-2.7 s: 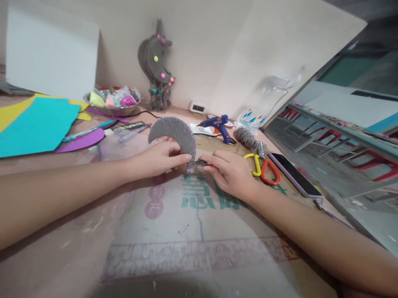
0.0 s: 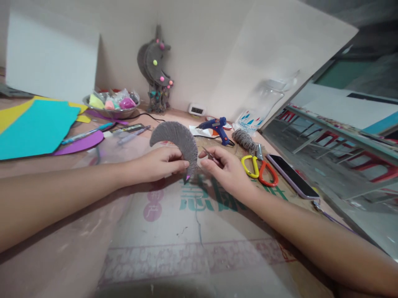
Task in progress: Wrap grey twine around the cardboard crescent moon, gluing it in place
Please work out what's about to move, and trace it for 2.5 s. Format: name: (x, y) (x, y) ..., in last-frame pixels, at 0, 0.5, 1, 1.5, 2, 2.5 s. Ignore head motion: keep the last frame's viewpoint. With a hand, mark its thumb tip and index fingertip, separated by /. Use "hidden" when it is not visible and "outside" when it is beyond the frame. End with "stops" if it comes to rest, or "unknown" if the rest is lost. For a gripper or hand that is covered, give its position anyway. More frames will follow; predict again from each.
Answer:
grey twine strand: (205, 155) (205, 164) (205, 160) stops
right hand: (200, 161)/(200, 160) (195, 165)/(198, 173) (196, 163)/(197, 171) stops

